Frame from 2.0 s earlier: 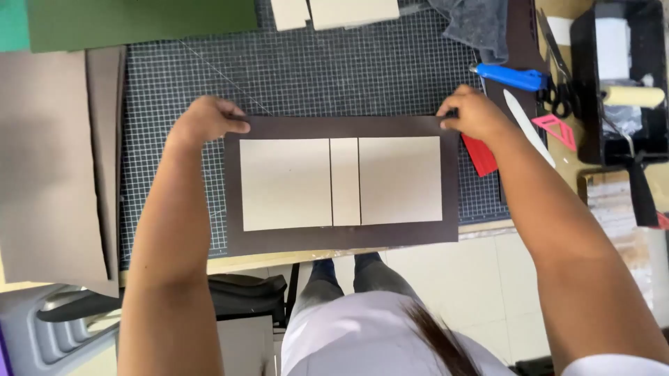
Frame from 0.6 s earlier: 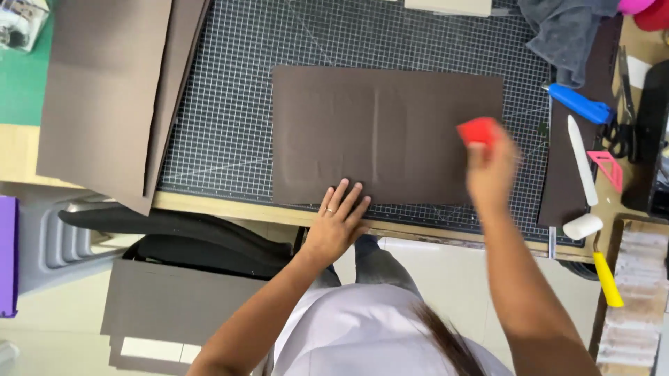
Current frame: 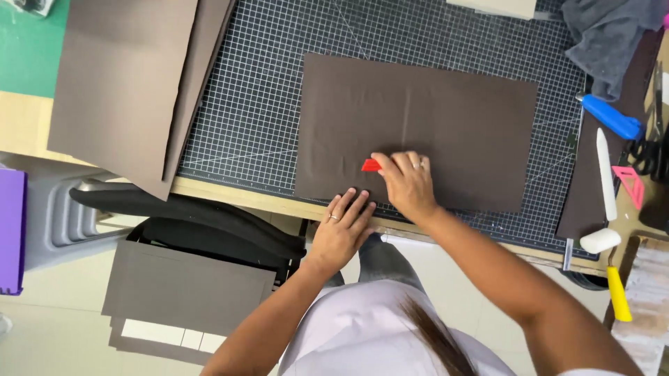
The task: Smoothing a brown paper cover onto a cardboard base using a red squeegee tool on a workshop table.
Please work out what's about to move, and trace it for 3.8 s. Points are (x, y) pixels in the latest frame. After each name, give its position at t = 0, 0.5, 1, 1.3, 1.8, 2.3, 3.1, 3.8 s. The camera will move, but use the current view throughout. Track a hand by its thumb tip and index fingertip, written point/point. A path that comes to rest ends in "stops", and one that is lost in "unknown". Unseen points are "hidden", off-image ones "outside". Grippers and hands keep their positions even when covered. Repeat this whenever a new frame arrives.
red squeegee: (374, 165) (378, 132) (361, 153) (359, 122) (344, 179) (331, 127) (312, 140) (346, 118)
right hand: (380, 171)/(374, 154) (382, 140)/(382, 123) (368, 158)/(367, 142) (364, 131)/(366, 114) (352, 183)/(346, 171) (338, 134)/(336, 118) (319, 145)/(315, 134) (356, 123)/(355, 107)

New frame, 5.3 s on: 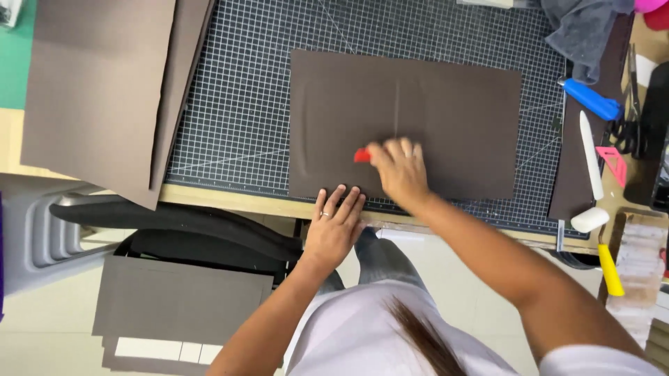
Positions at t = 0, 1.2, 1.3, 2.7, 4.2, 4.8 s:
red squeegee: (364, 156) (405, 67) (404, 75) (449, 171) (493, 63) (409, 66)
left hand: (365, 222)/(363, 196) (401, 224)/(405, 201) (403, 223)/(405, 200) (431, 229)/(439, 205) (457, 223)/(458, 200) (417, 217)/(410, 192)
right hand: (370, 159)/(370, 149) (412, 81)/(414, 67) (413, 84)/(414, 71) (457, 176)/(454, 166) (495, 74)/(503, 58) (416, 77)/(417, 57)

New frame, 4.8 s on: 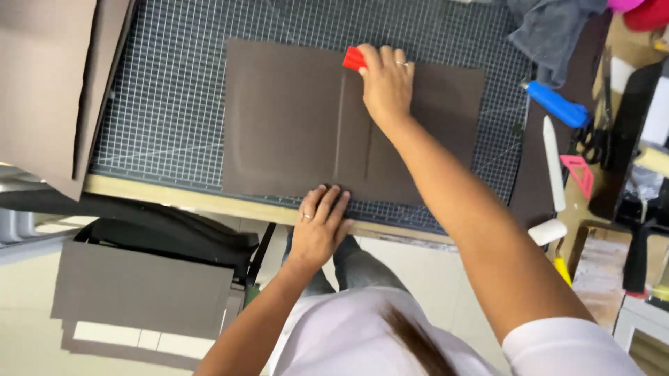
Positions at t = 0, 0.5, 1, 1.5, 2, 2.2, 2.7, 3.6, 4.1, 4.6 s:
red squeegee: (354, 60) (342, 150) (340, 170) (336, 79) (296, 104) (275, 124) (238, 84) (312, 176) (502, 200) (452, 120)
left hand: (353, 220)/(347, 194) (344, 224)/(342, 195) (338, 224)/(335, 197) (316, 222)/(315, 196) (302, 217)/(298, 190) (299, 219)/(295, 192) (269, 216)/(265, 190) (257, 215)/(252, 191) (262, 214)/(259, 193) (405, 235)/(416, 208)
right hand: (363, 72)/(362, 50) (348, 157)/(347, 139) (346, 177)/(342, 157) (345, 89)/(346, 65) (305, 115)/(305, 90) (282, 132)/(277, 114) (251, 94)/(241, 72) (322, 186)/(315, 167) (501, 205)/(516, 195) (454, 128)/(461, 112)

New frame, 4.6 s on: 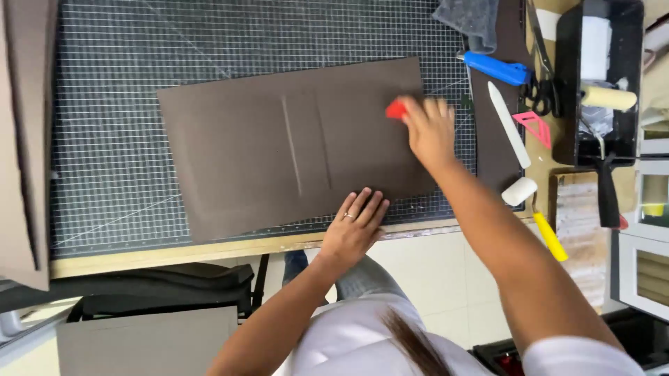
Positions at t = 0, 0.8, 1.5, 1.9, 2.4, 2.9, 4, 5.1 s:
red squeegee: (397, 110) (440, 148) (412, 109) (417, 130) (365, 160) (308, 106) (280, 173) (350, 155)
left hand: (384, 231)/(387, 203) (387, 172)/(391, 150) (393, 135)/(383, 101) (391, 134)/(383, 100) (333, 158)/(326, 125) (307, 163)/(296, 132) (211, 166)/(177, 140) (327, 159)/(310, 126)
right hand: (402, 116)/(403, 100) (432, 153)/(447, 139) (410, 118)/(422, 115) (413, 140)/(425, 137) (369, 172)/(368, 149) (319, 112)/(307, 93) (293, 175)/(274, 161) (362, 160)/(346, 142)

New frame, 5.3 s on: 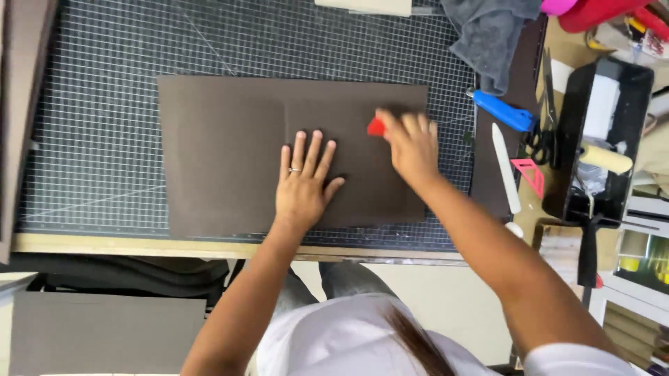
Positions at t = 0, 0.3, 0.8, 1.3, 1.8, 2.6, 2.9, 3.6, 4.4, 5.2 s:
red squeegee: (376, 127) (396, 98) (338, 100) (274, 98) (277, 100) (209, 89) (217, 140) (227, 199) (192, 214) (242, 223)
left hand: (343, 182)/(332, 143) (335, 168)/(315, 129) (332, 166)/(317, 130) (329, 164)/(314, 131) (259, 167)/(231, 133) (241, 201)/(213, 167) (253, 252)/(237, 219) (249, 254)/(237, 219) (250, 263)/(232, 231) (231, 255)/(217, 236)
right hand: (384, 134)/(377, 113) (402, 106)/(394, 85) (346, 107)/(334, 88) (289, 102)/(267, 83) (287, 102)/(271, 84) (219, 96)/(202, 63) (231, 145)/(209, 123) (239, 205)/(224, 187) (209, 218)/(182, 205) (251, 216)/(238, 224)

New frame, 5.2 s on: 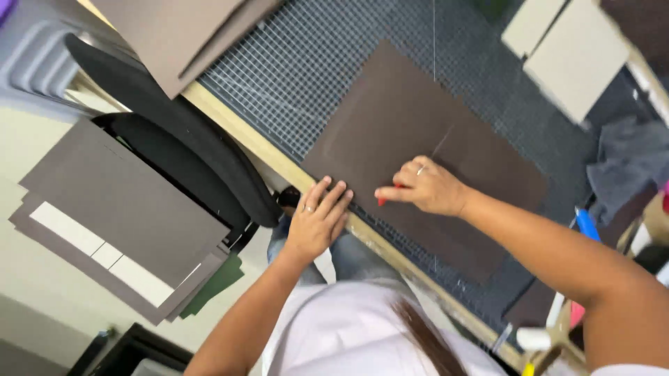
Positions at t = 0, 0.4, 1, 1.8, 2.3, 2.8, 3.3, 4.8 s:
red squeegee: (386, 196) (365, 171) (407, 168) (384, 139) (380, 59) (423, 100) (442, 122) (356, 96)
left hand: (349, 214)/(353, 192) (352, 212)/(354, 193) (353, 211)/(353, 193) (352, 208)/(353, 194) (361, 194)/(356, 177) (389, 171)/(368, 127) (388, 170)/(366, 126) (433, 152)/(428, 108)
right hand: (400, 195)/(379, 194) (375, 169)/(353, 172) (418, 166)/(398, 168) (393, 136)/(377, 136) (389, 60)/(373, 41) (432, 96)/(418, 88) (453, 118)/(439, 117) (361, 93)/(343, 88)

